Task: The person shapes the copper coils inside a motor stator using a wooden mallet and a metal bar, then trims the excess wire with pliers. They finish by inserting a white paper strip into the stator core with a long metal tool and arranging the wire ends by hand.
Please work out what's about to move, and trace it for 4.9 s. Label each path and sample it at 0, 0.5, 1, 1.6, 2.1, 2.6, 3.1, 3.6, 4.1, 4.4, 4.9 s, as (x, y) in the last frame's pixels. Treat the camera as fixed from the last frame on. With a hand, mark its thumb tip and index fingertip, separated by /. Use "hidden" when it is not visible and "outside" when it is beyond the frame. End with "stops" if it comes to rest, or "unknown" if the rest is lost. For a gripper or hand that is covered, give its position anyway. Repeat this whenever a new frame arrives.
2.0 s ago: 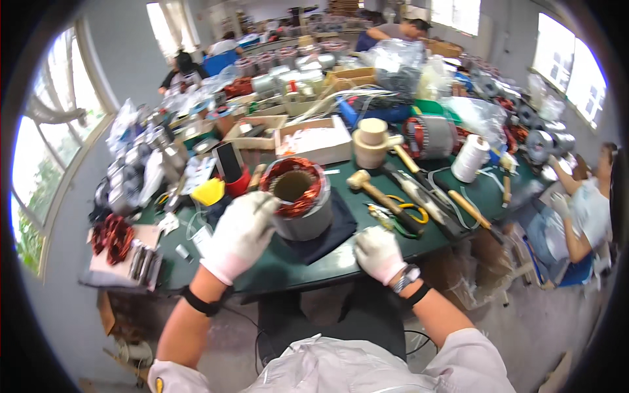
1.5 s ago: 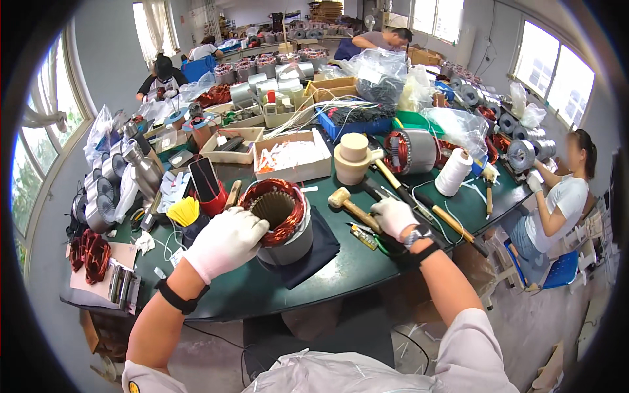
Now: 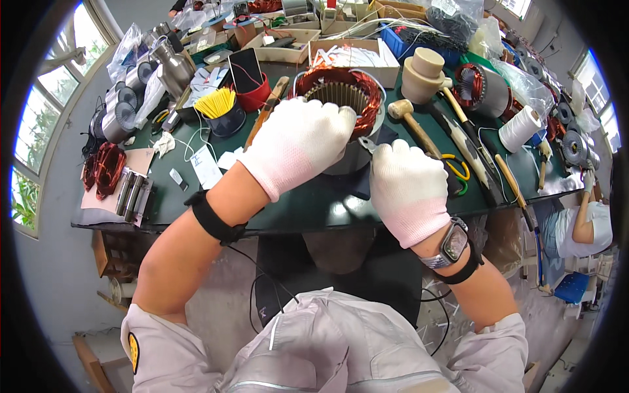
motor stator with copper coils: (341, 116) (329, 113) (344, 113) (334, 113) (329, 116) (321, 113) (319, 109) (318, 109) (326, 107) (329, 108) (336, 107)
yellow-handled pliers: (371, 148) (367, 136) (369, 144) (391, 143) (374, 137) (407, 164) (380, 132) (363, 128) (386, 131) (372, 123) (393, 132)
left hand: (334, 140)/(333, 125) (332, 129)/(330, 115) (343, 126)/(347, 117) (344, 131)/(340, 111) (349, 137)/(337, 121) (330, 133)/(325, 108) (348, 124)/(346, 97) (359, 118)/(356, 104) (352, 103)/(347, 100) (360, 112)/(353, 108) (352, 106)/(347, 107)
right hand: (382, 166)/(386, 167) (383, 146)/(387, 148) (378, 166)/(383, 168) (403, 154)/(406, 157) (393, 149)/(399, 154) (414, 171)/(427, 176) (399, 143)/(409, 148) (391, 137)/(391, 142) (404, 137)/(411, 143) (399, 133)/(398, 139) (404, 138)/(416, 146)

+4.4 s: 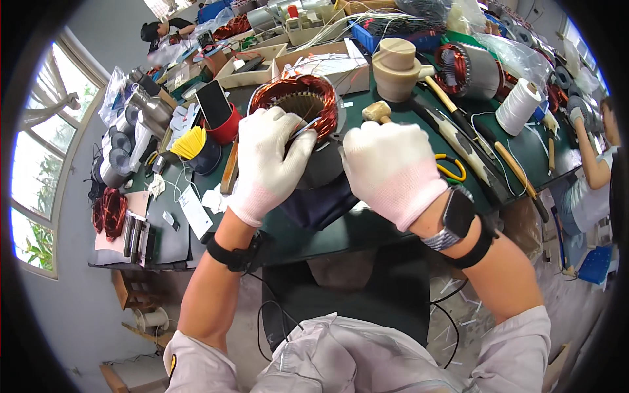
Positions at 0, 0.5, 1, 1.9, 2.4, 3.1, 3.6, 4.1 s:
motor stator with copper coils: (300, 128) (303, 130) (299, 127) (290, 128) (295, 135) (292, 134) (300, 136) (314, 144)
yellow-handled pliers: (338, 140) (362, 146) (337, 133) (350, 158) (332, 140) (346, 156) (357, 169) (400, 213)
left hand: (309, 136)/(303, 133) (300, 132)/(297, 132) (308, 124)/(298, 129) (299, 117)/(303, 118) (297, 119)/(296, 122) (296, 124)/(293, 122) (277, 105)/(279, 110) (353, 89)/(348, 90)
right hand: (357, 151)/(360, 155) (366, 154)/(384, 159) (352, 143)/(364, 149) (350, 169)/(369, 175) (337, 145)/(358, 140) (346, 166)/(366, 172) (353, 177)/(379, 178) (390, 225)/(415, 224)

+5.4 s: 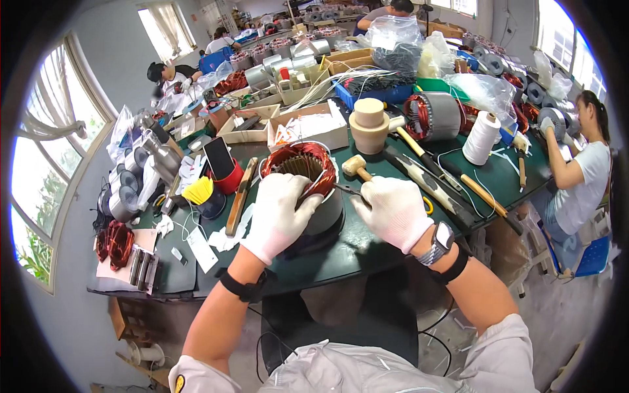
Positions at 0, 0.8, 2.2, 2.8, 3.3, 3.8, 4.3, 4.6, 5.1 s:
motor stator with copper coils: (303, 187) (296, 190) (299, 194) (299, 194) (296, 196) (297, 195) (294, 194) (288, 194) (296, 196)
yellow-handled pliers: (356, 194) (329, 195) (333, 208) (326, 210) (321, 205) (363, 233) (371, 225) stops
left hand: (315, 202)/(308, 185) (305, 195)/(296, 195) (301, 199)/(295, 197) (299, 195)/(302, 192) (293, 196)/(289, 196) (280, 217)/(282, 197) (290, 185)/(286, 173) (203, 117)/(225, 133) (288, 146)/(292, 150)
right hand: (354, 202)/(369, 203) (341, 195)/(346, 195) (343, 218)/(349, 220) (335, 220)/(345, 224) (323, 207)/(336, 201) (358, 241)/(379, 241) (371, 234)/(380, 231) (371, 238)/(381, 231) (304, 162)/(309, 151)

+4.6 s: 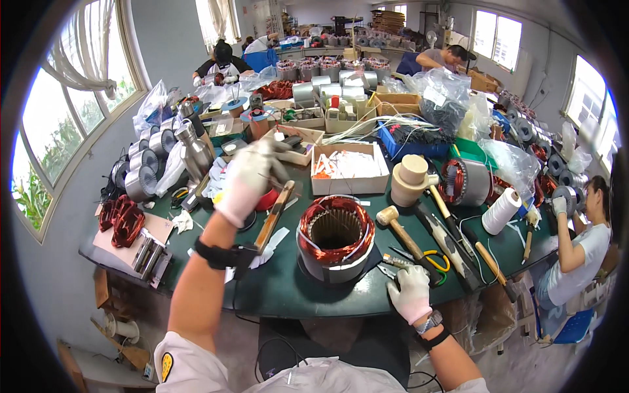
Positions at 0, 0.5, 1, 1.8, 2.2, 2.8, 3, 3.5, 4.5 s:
left hand: (268, 139)/(284, 159) (342, 189)/(341, 191) (161, 178)/(183, 175) (238, 287)/(237, 283) (235, 286)/(235, 280) (250, 265)/(244, 260) (238, 270)/(232, 261) (187, 270)/(182, 265) (198, 267)/(198, 264)
right hand: (388, 284)/(398, 280) (351, 206)/(354, 196) (503, 205)/(489, 204) (405, 279)/(408, 261) (405, 281)/(410, 259) (402, 280)/(405, 261) (403, 281)/(406, 263) (385, 277)/(391, 267) (480, 261)/(483, 254)

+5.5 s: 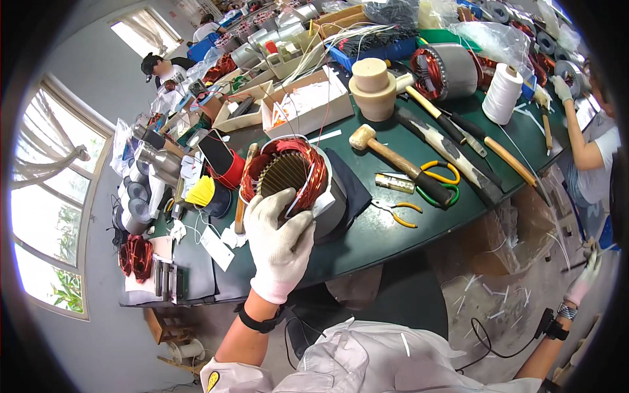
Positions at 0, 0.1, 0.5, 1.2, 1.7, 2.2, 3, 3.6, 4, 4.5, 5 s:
long metal rod tool: (580, 264) (574, 282) (398, 251) (407, 255) (401, 245) (388, 226) (435, 204) (418, 239) (400, 233) (386, 199) (433, 158)
folded white paper strip: (320, 205) (322, 204) (320, 209) (322, 204) (326, 202) (328, 197) (315, 208) (306, 215) (321, 193) (322, 182) hidden
left hand: (308, 228)/(309, 217) (310, 226)/(310, 216) (308, 224)/(307, 219) (312, 224)/(314, 214) (313, 223)/(312, 215) (324, 224)/(323, 208) (332, 216)/(319, 203) (295, 230)/(296, 223) (311, 214)/(310, 207) (325, 219)/(324, 197) (328, 228)/(310, 207)
right hand: (594, 254)/(595, 244) (588, 267)/(591, 260) (466, 277)/(453, 256) (481, 298)/(468, 271) (473, 292)/(456, 264) (446, 260)/(423, 233) (450, 219)/(457, 228) (472, 279)/(477, 279) (458, 263)/(459, 244) (437, 212)/(448, 210) (424, 127)/(435, 145)

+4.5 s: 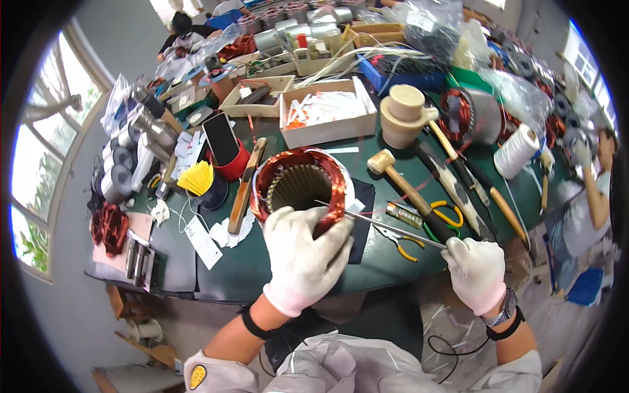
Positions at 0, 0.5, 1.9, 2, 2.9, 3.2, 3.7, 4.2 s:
motor stator with copper coils: (302, 195) (315, 200) (302, 184) (302, 184) (312, 185) (302, 182) (306, 188) (308, 187)
long metal rod tool: (398, 231) (442, 196) (411, 246) (409, 245) (402, 240) (377, 242) (403, 274) (392, 270)
folded white paper strip: (354, 209) hidden (339, 201) (341, 202) (357, 202) (338, 206) (322, 256) (321, 202)
left hand: (340, 242)/(347, 223) (343, 253)/(332, 230) (324, 225)/(329, 215) (325, 226)/(330, 215) (327, 229)/(322, 213) (302, 236)/(299, 213) (294, 268)/(312, 269) (307, 227)/(316, 217)
right hand: (443, 253)/(454, 254) (441, 165)/(446, 184) (450, 273)/(468, 278) (448, 274)/(467, 280) (427, 270)/(426, 275) (409, 283)/(415, 285) (454, 311)/(457, 306) (448, 297)/(457, 297)

